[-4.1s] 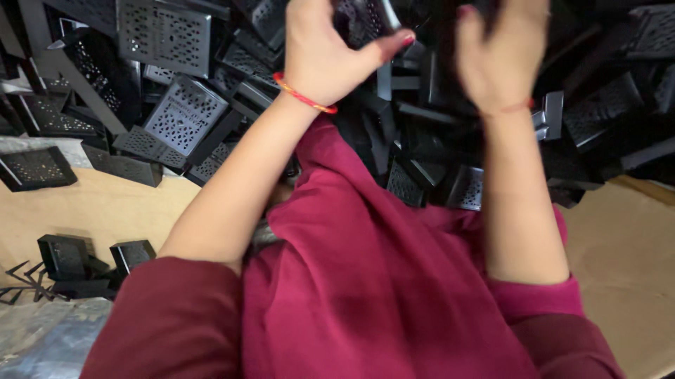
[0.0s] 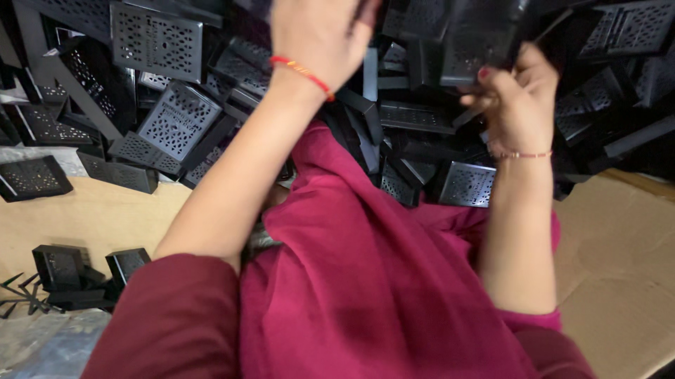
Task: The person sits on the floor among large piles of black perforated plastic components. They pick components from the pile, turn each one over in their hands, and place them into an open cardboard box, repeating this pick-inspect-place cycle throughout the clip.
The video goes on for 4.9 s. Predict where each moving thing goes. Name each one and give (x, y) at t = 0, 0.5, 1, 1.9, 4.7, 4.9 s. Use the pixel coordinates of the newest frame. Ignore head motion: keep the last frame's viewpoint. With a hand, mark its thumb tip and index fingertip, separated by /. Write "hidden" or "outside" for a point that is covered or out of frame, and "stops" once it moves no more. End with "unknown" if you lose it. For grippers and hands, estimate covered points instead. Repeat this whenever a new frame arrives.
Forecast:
black perforated plastic case half: (482, 34) (509, 56) (432, 49) (429, 72) hidden hidden
black perforated plastic case half: hidden hidden (383, 19) (409, 70) hidden hidden
black perforated plastic case half: hidden hidden hidden hidden (544, 59) (527, 47)
right hand: (485, 71)/(487, 51) (570, 94)/(503, 37) (407, 106)/(452, 38) (437, 111)/(451, 60) (625, 78)/(533, 31) (568, 72)/(556, 12)

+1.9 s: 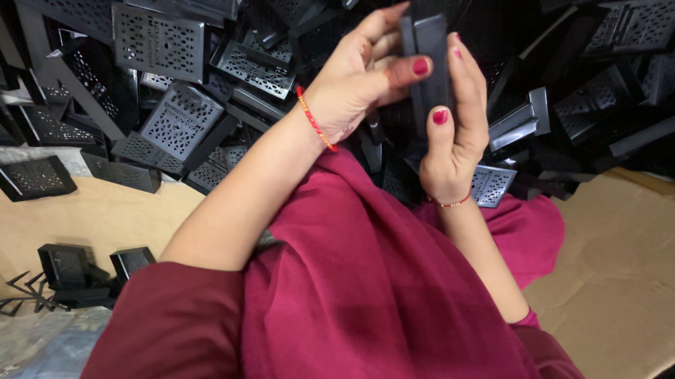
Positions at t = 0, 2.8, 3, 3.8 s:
black perforated plastic case half: hidden (550, 56) (533, 44) (450, 66)
right hand: (440, 109)/(455, 57) (633, 75)/(539, 28) (575, 69)/(563, 8) (428, 122)/(460, 57)

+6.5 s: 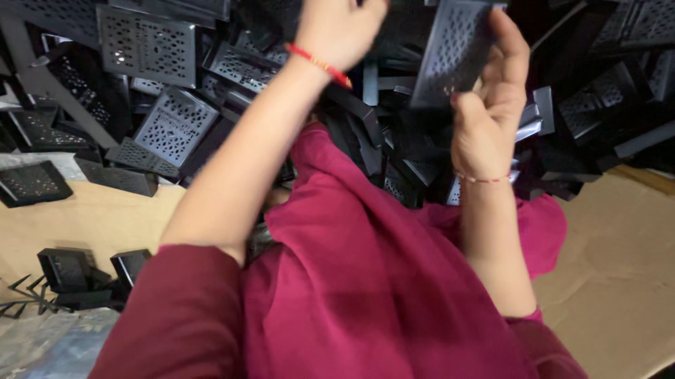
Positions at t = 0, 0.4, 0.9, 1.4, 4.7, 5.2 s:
black perforated plastic case half: (454, 53) (472, 35) (464, 42) (433, 50) hidden hidden
black perforated plastic case half: hidden (447, 28) (440, 40) (413, 48) hidden hidden
right hand: (456, 97)/(502, 22) (447, 74)/(503, 20) (459, 106)/(489, 38) (436, 110)/(450, 47) unknown

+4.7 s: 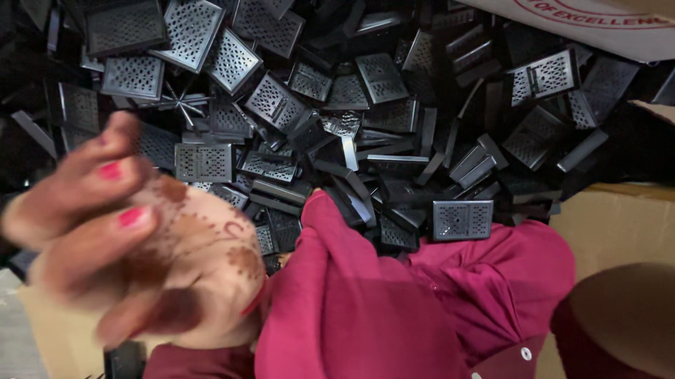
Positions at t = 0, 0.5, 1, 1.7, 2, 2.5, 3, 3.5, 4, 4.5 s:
black perforated plastic case half: (381, 77) (381, 77) (383, 91) (434, 135) (444, 136) (440, 138) (434, 145) (409, 165) hidden hidden
black perforated plastic case half: (346, 92) (346, 92) (346, 92) (358, 84) (371, 81) (429, 138) (423, 147) (413, 174) hidden hidden
left hand: (109, 294)/(123, 194) (329, 127)/(322, 108) (338, 140)/(330, 121) (351, 111)/(356, 53) (368, 110)/(365, 46) (420, 141)/(410, 89) (419, 146)/(404, 108) (367, 143)/(371, 141) (270, 103)/(305, 92) (286, 93)/(292, 96)

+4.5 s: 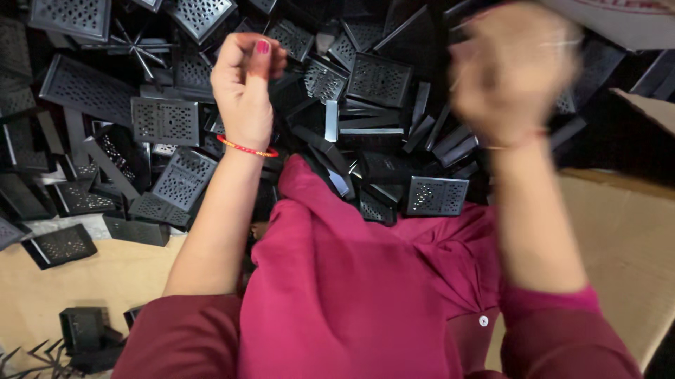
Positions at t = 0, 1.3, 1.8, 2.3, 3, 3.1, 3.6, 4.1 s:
black perforated plastic case half: (379, 81) (443, 90) (479, 74) (556, 72) (600, 102) (614, 95) outside (611, 97)
black perforated plastic case half: hidden hidden (448, 80) (532, 75) (563, 98) (575, 90) (623, 93) (574, 91)
left hand: (262, 45)/(270, 49) (305, 26)/(305, 5) (467, 66)/(496, 6) (549, 131)/(569, 23) (611, 160)/(587, 29) (618, 159)/(599, 23) (666, 185)/outside outside
right hand: (482, 56)/(498, 33) (485, 106)/(438, 75) (455, 113)/(513, 57) (535, 160)/(593, 80) (607, 191)/(625, 101) (607, 183)/(632, 96) (644, 200)/(665, 98) (559, 152)/(587, 90)

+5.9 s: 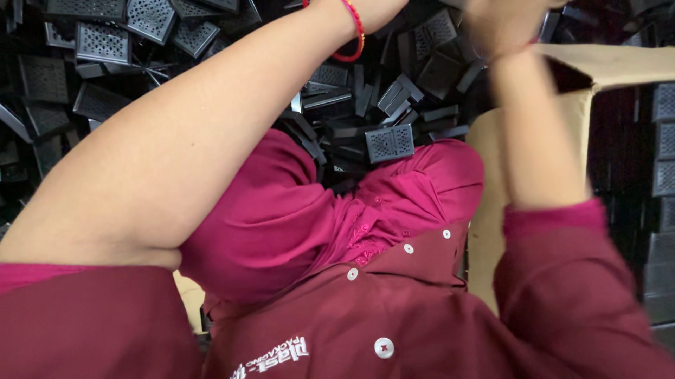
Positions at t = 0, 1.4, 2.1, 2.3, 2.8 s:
black perforated plastic case half: hidden (345, 131) (437, 78) (436, 45) (459, 17)
black perforated plastic case half: hidden hidden (387, 4) (394, 5) (416, 26)

